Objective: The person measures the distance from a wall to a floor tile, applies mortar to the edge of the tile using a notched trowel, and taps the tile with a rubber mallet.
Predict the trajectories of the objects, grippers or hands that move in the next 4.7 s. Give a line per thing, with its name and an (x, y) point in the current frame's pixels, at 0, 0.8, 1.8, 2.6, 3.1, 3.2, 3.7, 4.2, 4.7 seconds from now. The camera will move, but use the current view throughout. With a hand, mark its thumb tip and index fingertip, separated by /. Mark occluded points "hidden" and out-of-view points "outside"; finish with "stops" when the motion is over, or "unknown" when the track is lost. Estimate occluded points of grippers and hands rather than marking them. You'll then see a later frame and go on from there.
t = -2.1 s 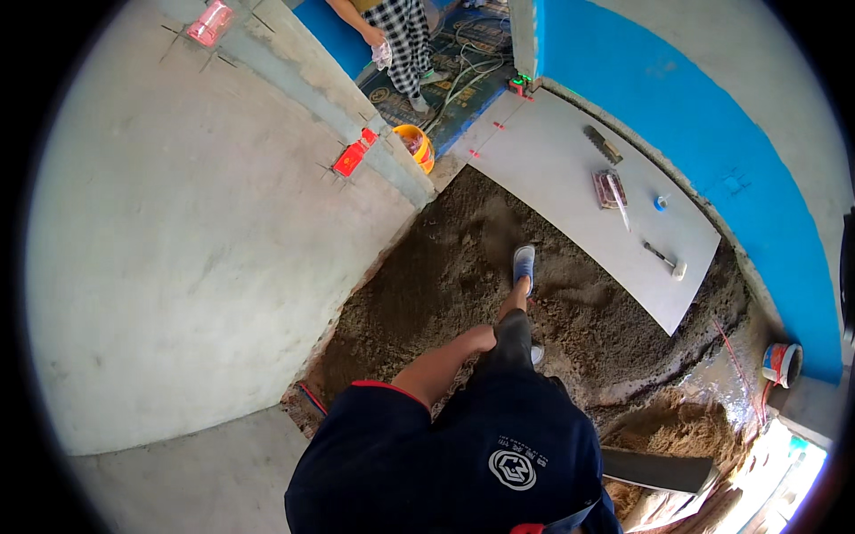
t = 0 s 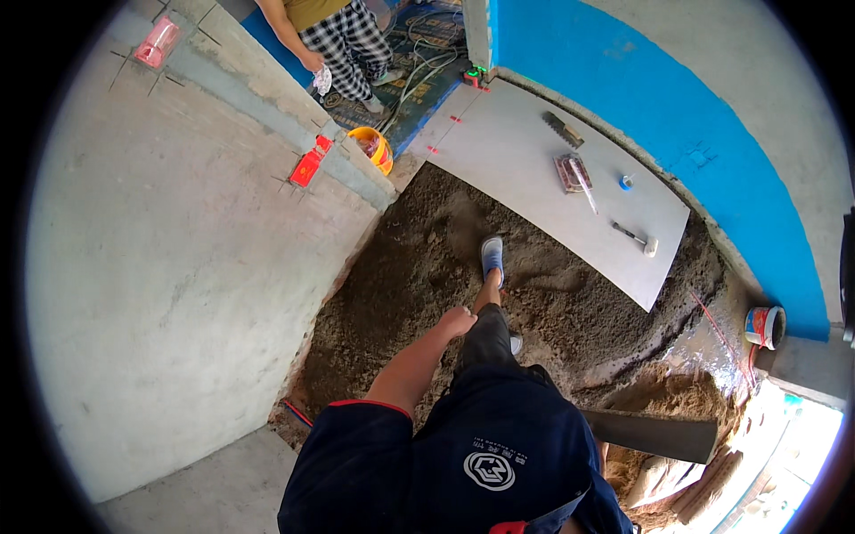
long metal straightedge: (635, 433) (632, 420) (614, 413) (614, 418) (611, 412) (611, 414) (646, 403) (671, 348) (597, 254)
left hand: (475, 321)/(468, 320) (477, 319)/(467, 326) (456, 328)/(456, 331) (456, 324)/(457, 316) (450, 321)/(450, 317) (452, 323)/(452, 321) (446, 322)/(449, 319) (512, 296)/(507, 266) (574, 288)/(550, 216)
right hand: (586, 427)/(594, 423) (591, 420)/(599, 415) (585, 415)/(590, 415) (581, 418)/(585, 418) (579, 414)/(581, 414) (581, 415)/(582, 416) (628, 401)/(630, 404) (679, 350)/(685, 350) (600, 278)/(612, 252)

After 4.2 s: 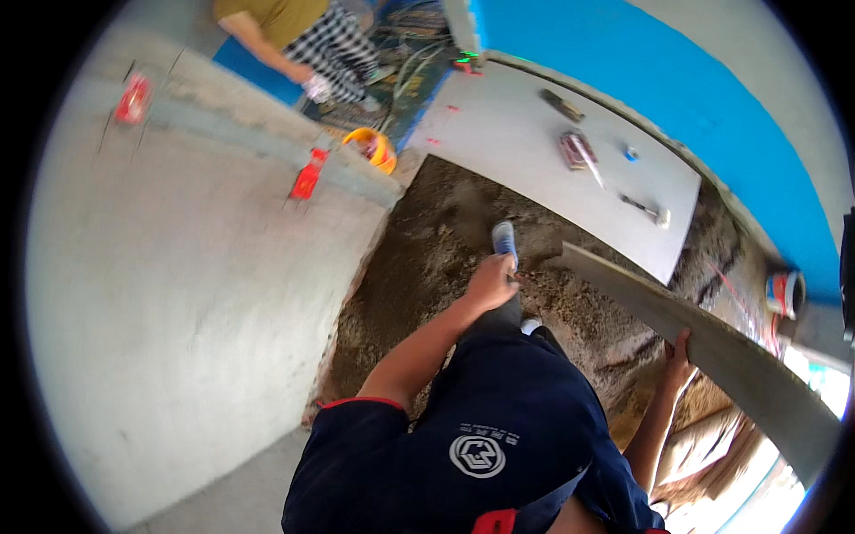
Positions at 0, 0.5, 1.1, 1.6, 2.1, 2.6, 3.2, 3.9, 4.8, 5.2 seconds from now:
long metal straightedge: (681, 324) (583, 247) (259, 252) (312, 188) (366, 146) stops
red float with long white handle: (577, 150) (577, 150) (577, 150) (577, 150) (577, 150) (577, 150) (573, 150) (553, 149) (531, 128) (531, 128)
left hand: (514, 286)/(507, 256) (566, 280)/(528, 215) (316, 233)/(280, 268) (316, 238)/(301, 266) (482, 219)/(475, 223) (449, 217)/(446, 219) (533, 163)/(527, 151) (560, 145)/(563, 135) (535, 130)/(539, 118) (537, 128)/(540, 118)
right hand: (685, 330)/(693, 327) (590, 269)/(602, 240) (604, 299)/(607, 300) (633, 338)/(631, 345) (576, 234)/(577, 245) (617, 254)/(620, 254) (579, 175)/(591, 176) (586, 188)/(598, 184) (596, 186)/(611, 184) (600, 189)/(615, 188)

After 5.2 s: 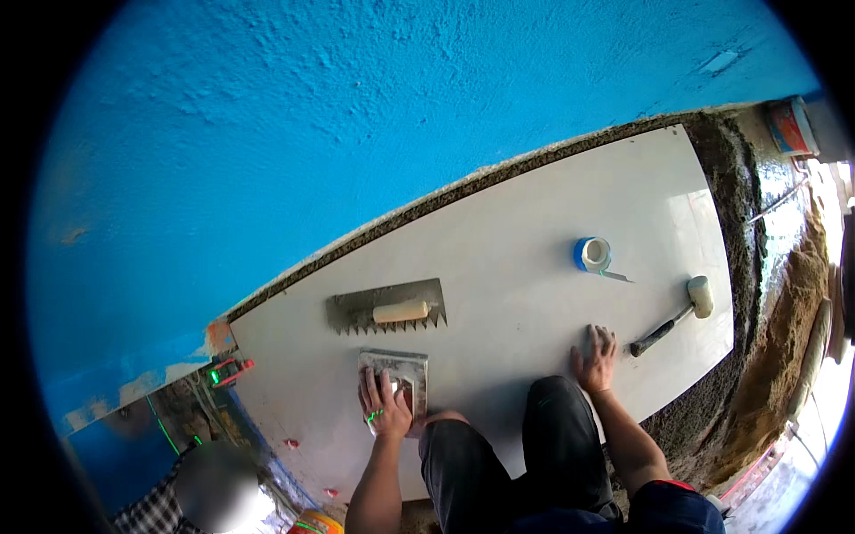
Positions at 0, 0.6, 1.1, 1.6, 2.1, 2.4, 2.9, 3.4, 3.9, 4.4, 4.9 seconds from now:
blue tape measure: (592, 255) (548, 260) (569, 246) (523, 249) (530, 244) (532, 272) (368, 414) (292, 364) (281, 351) stops
left hand: (401, 391)/(384, 371) (398, 390)/(380, 371) (398, 391)/(381, 372) (396, 392)/(380, 372) (400, 391)/(385, 372) (393, 396)/(375, 375) (361, 397)/(346, 385) (273, 357)/(276, 359) (265, 342)/(267, 343) stops
right hand: (580, 352)/(600, 324) (553, 281)/(560, 230) (559, 259)/(588, 226) (508, 258)/(537, 247) (512, 252)/(542, 241) (515, 278)/(537, 258) (401, 416)/(387, 370) (504, 280)/(520, 253) stops

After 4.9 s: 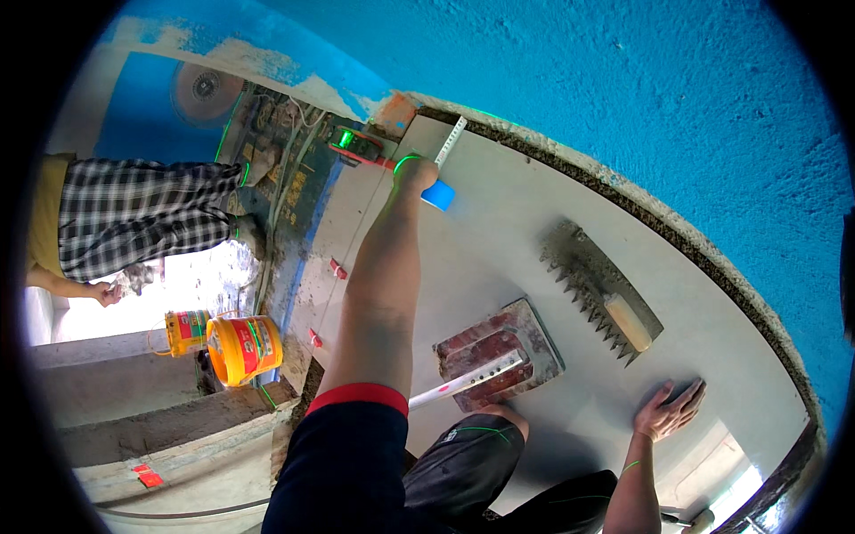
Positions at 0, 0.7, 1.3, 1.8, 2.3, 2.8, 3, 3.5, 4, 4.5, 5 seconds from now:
blue tape measure: (437, 194) (428, 192) (397, 175) (397, 173) (394, 172) (395, 173) (395, 174) (394, 174) (395, 174) (397, 176) (321, 398)
left hand: (427, 172)/(427, 175) (417, 167)/(415, 168) (400, 150)/(401, 155) (398, 149)/(400, 154) (399, 148)/(399, 153) (399, 150)/(400, 155) (401, 151)/(400, 154) (396, 150)/(399, 155) (401, 151)/(400, 154) (400, 153)/(404, 159) (316, 383)/(317, 382)

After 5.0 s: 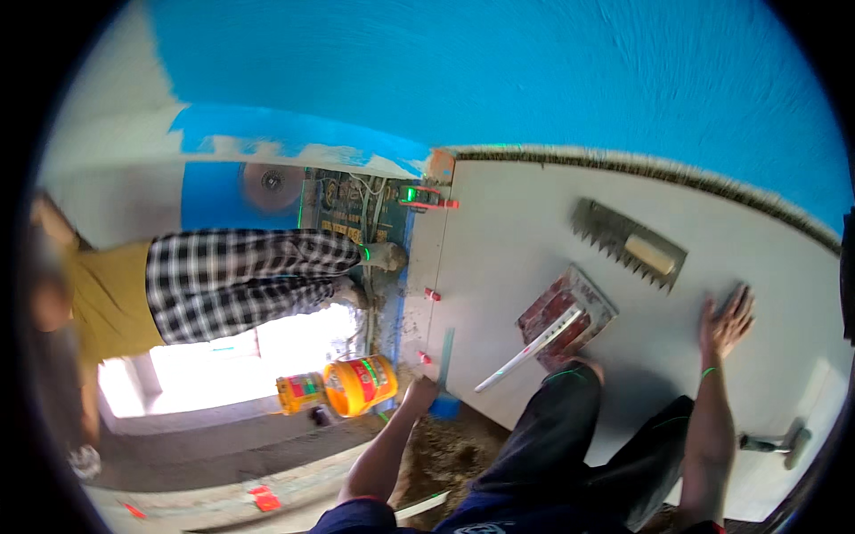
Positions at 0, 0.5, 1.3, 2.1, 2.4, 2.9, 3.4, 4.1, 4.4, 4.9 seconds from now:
blue tape measure: (445, 406) (496, 458) (533, 461) (514, 456) (514, 453) (512, 456) (529, 458) (517, 443) (513, 429) (512, 423)
left hand: (439, 393)/(440, 393) (495, 443)/(497, 440) (536, 452)/(550, 448) (521, 446)/(534, 447) (520, 441)/(534, 445) (518, 443)/(533, 446) (530, 446)/(544, 446) (523, 431)/(537, 428) (524, 408)/(540, 418) (532, 400)/(547, 411)
right hand: (718, 299)/(748, 284) (726, 414)/(724, 415) (645, 500)/(661, 501) (643, 501)/(661, 499) (642, 500)/(659, 500) (646, 497)/(664, 496) (658, 498)/(671, 504) (646, 492)/(664, 494) (645, 496)/(664, 492) (639, 496)/(660, 491)

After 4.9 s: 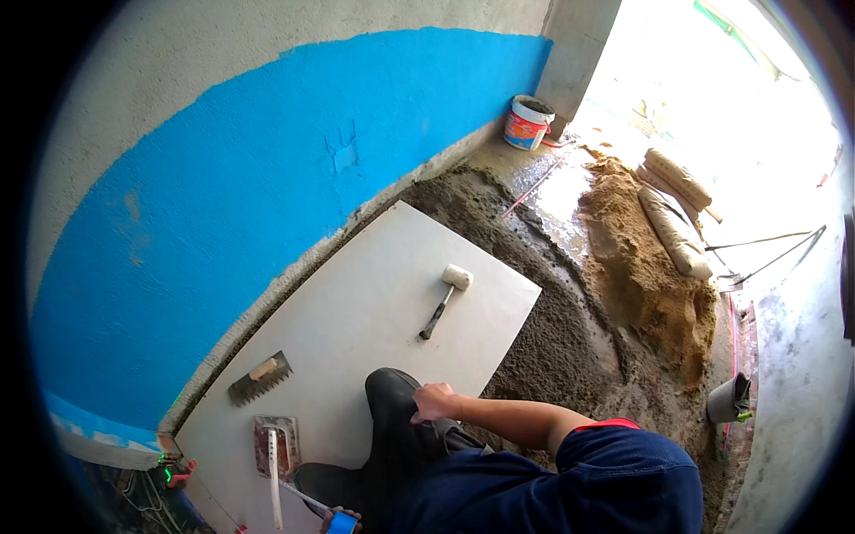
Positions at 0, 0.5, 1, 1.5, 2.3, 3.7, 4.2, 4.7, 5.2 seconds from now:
blue tape measure: (341, 523) (341, 523) hidden hidden (342, 516) (356, 517) (351, 508) stops
left hand: (320, 497)/(337, 492) (323, 493)/(339, 487) (325, 476)/(340, 471) (324, 475)/(339, 470) (325, 484)/(339, 478) (336, 509)/(346, 501) (333, 498)/(346, 492) stops
right hand: (415, 423)/(425, 408) (414, 422)/(426, 407) (413, 424)/(424, 409) (413, 424)/(421, 411) (413, 424)/(421, 409) (419, 412)/(436, 399) (424, 400)/(441, 387) stops

